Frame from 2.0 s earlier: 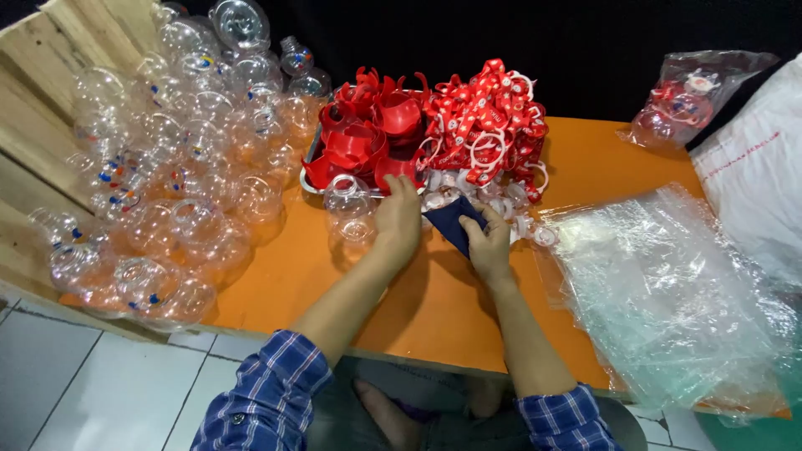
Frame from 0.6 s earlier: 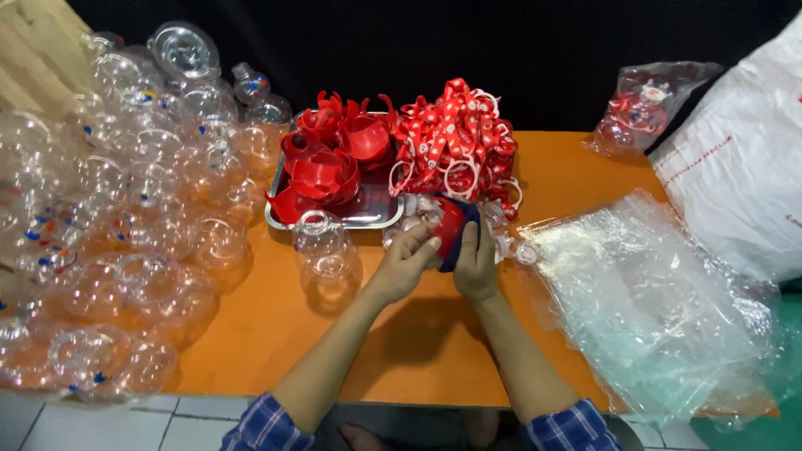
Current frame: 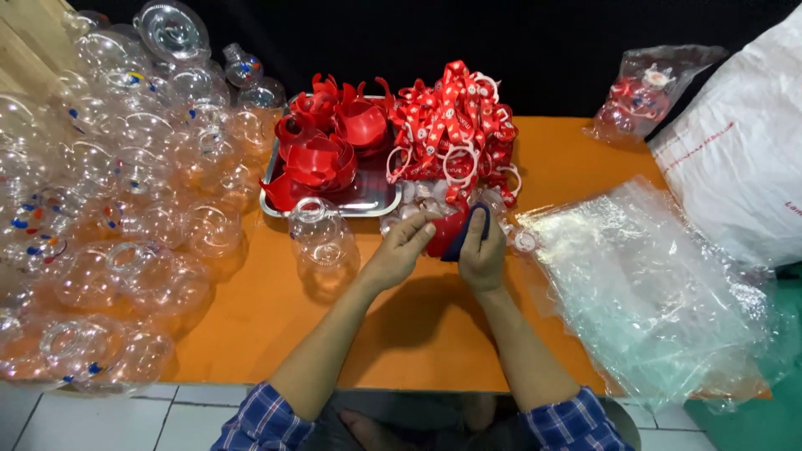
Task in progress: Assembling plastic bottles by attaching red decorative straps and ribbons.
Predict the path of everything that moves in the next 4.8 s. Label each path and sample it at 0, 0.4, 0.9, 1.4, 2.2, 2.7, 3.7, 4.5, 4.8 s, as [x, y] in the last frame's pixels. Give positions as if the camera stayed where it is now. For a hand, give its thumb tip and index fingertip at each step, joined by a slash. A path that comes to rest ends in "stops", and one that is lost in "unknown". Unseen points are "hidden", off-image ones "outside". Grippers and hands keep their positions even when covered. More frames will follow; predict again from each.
dark blue cloth: [469, 229] [456, 237] [428, 255] [486, 219] [458, 230] [450, 235] [443, 238] [446, 239] [451, 236]
red plastic cup-shaped shell: [446, 233] [431, 232] [411, 220] [419, 229] [428, 252] [434, 262] [428, 260] [425, 252] [427, 251]
left hand: [431, 225]/[447, 220] [416, 207]/[438, 218] [385, 201]/[406, 198] [393, 193]/[432, 196] [426, 215]/[450, 225] [432, 222]/[445, 222] [425, 208]/[440, 213] [425, 241]/[428, 225] [424, 225]/[437, 207]
right hand: [480, 210]/[463, 226] [450, 231]/[454, 226] [423, 250]/[419, 241] [513, 209]/[495, 209] [479, 208]/[468, 217] [468, 215]/[477, 215] [454, 229]/[461, 204] [485, 212]/[468, 221] [454, 233]/[464, 227]

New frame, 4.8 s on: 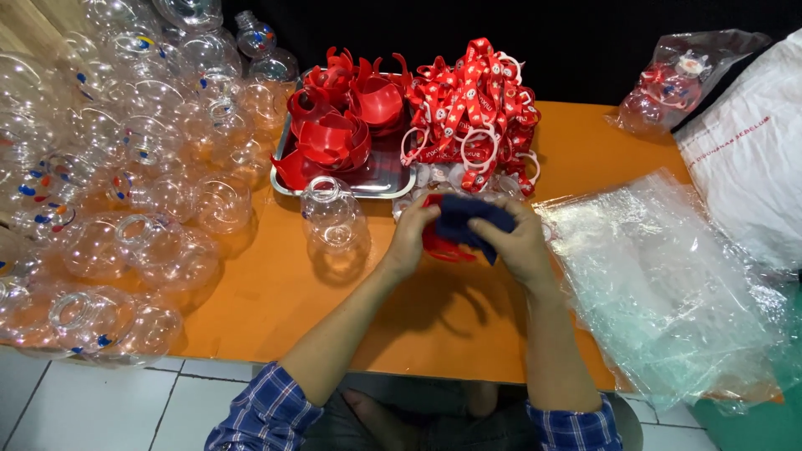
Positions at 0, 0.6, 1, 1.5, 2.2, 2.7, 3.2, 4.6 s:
dark blue cloth: [469, 223] [463, 222] [465, 247] [463, 236] [473, 220] [435, 266] [466, 221] [450, 217]
left hand: [442, 210]/[456, 192] [443, 200]/[466, 209] [460, 211]/[477, 222] [453, 209]/[468, 220] [441, 196]/[458, 207] [440, 199]/[457, 211] [445, 205]/[457, 216] [425, 205]/[445, 204]
right hand: [472, 221]/[484, 215] [455, 228]/[455, 225] [462, 257]/[456, 246] [460, 246]/[454, 233] [481, 220]/[474, 215] [432, 270]/[420, 253] [466, 215]/[478, 221] [455, 215]/[506, 176]

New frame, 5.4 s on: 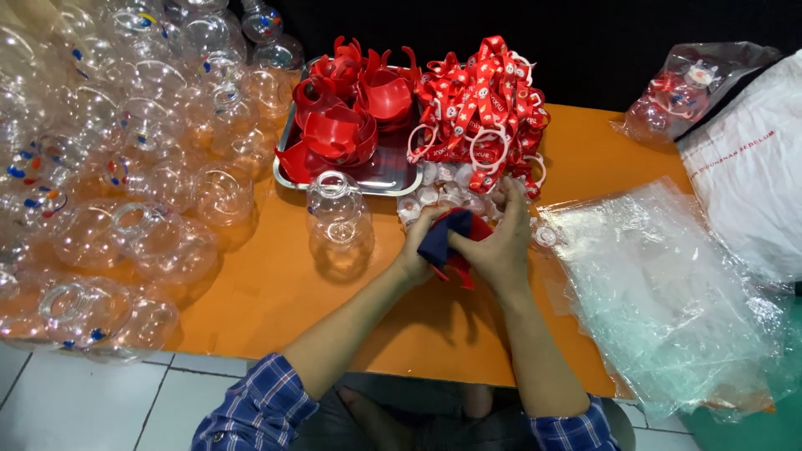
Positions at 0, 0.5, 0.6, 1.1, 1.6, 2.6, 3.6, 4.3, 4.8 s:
dark blue cloth: [445, 234] [446, 232] [447, 239] [444, 233] [500, 191] [455, 252] [477, 184] [434, 200] [466, 193]
red plastic cup-shaped shell: [461, 243] [450, 223] [453, 227] [460, 236] [454, 232] [455, 222] [463, 216] [459, 190] [441, 191]
left hand: [443, 204]/[460, 215] [428, 199]/[445, 202] [434, 198]/[451, 201] [437, 198]/[458, 207] [437, 201]/[452, 208] [455, 194]/[463, 214] [452, 208]/[469, 223] [417, 173]/[440, 180] [422, 180]/[432, 174]
right hand: [443, 232]/[506, 179] [449, 228]/[515, 175] [448, 241]/[510, 178] [445, 228]/[510, 177] [520, 196]/[521, 189] [441, 267]/[443, 253] [480, 208]/[482, 172] [421, 235]/[421, 197] [458, 224]/[472, 185]

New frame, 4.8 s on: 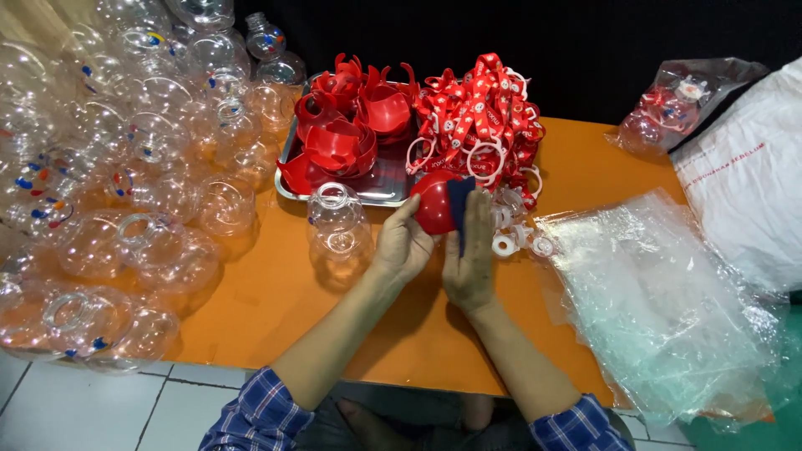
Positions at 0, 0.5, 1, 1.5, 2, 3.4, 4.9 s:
dark blue cloth: [461, 203] [471, 199] [478, 197] [489, 192] [462, 199] [431, 211] [485, 212]
red plastic cup-shaped shell: [437, 202] [438, 202] [444, 217] [451, 218] [448, 213] [449, 195] [462, 227]
left hand: [419, 190]/[429, 185] [411, 197]/[423, 186] [418, 210]/[432, 198] [421, 208]/[435, 197] [441, 207]/[457, 201] [419, 195]/[430, 192] [444, 210]/[457, 216]
right hand: [454, 233]/[467, 195] [463, 226]/[478, 189] [483, 218]/[481, 185] [497, 214]/[479, 193] [458, 224]/[460, 186] [423, 245]/[424, 206] [487, 211]/[470, 208]

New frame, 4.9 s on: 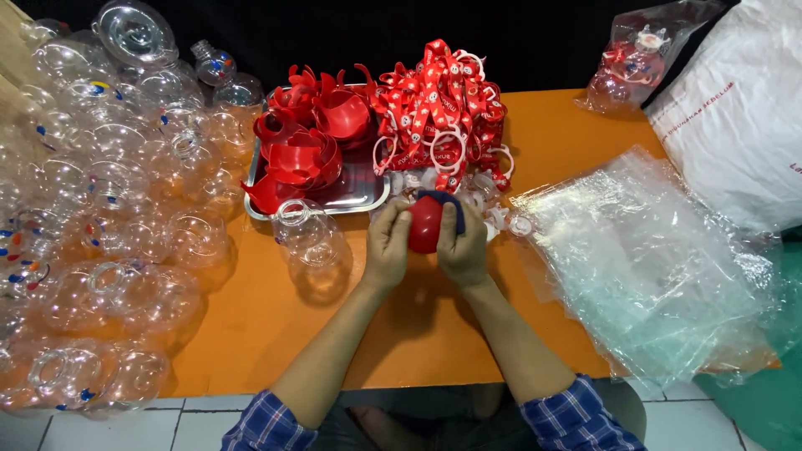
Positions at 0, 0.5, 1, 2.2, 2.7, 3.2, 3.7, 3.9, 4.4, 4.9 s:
dark blue cloth: [447, 205] [403, 240] [410, 231] [427, 227] [415, 243] [414, 255] [413, 243] [418, 262] [421, 284] [420, 250]
red plastic cup-shaped shell: [426, 224] [403, 223] [398, 248] [412, 237] [415, 248] [411, 232] [408, 230] [410, 231] [412, 233] [406, 237]
left hand: [405, 211]/[420, 215] [383, 209]/[388, 185] [385, 206]/[410, 211] [394, 208]/[429, 210] [383, 204]/[427, 206] [383, 207]/[430, 212] [377, 211]/[426, 207] [378, 207]/[430, 210] [389, 208]/[439, 215] [372, 202]/[425, 213]
right hand: [448, 204]/[433, 203] [402, 242]/[396, 237] [397, 239]/[398, 230] [420, 234]/[420, 229] [403, 250]/[401, 237] [406, 269]/[397, 256] [410, 256]/[405, 245] [415, 275]/[403, 267] [434, 291]/[418, 294] [420, 260]/[411, 252]

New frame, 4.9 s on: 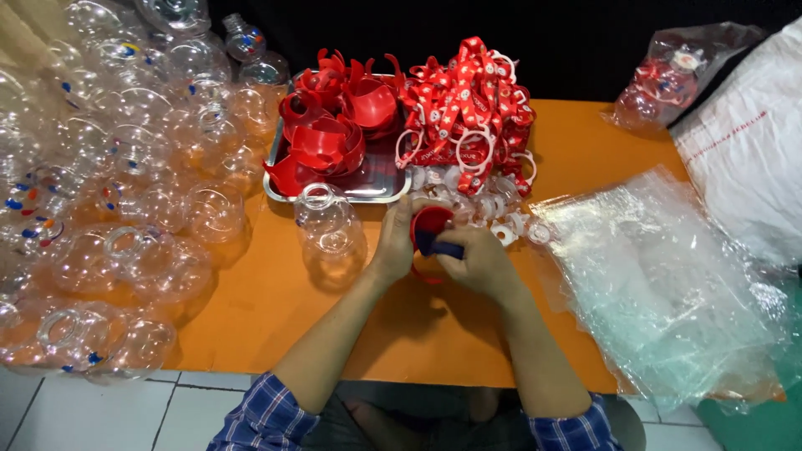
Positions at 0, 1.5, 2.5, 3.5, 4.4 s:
dark blue cloth: [439, 247] [449, 228] [436, 245] [433, 241] [481, 204]
red plastic cup-shaped shell: [430, 232] [433, 249] [439, 225] [442, 224] [449, 223]
left hand: [400, 193]/[451, 209] [421, 210]/[457, 215] [415, 205]/[458, 215] [410, 201]/[442, 211] [449, 215]/[452, 200]
right hand: [438, 257]/[430, 247] [445, 227]/[447, 221] [430, 264]/[425, 248] [426, 262]/[423, 243] [479, 209]/[474, 189]

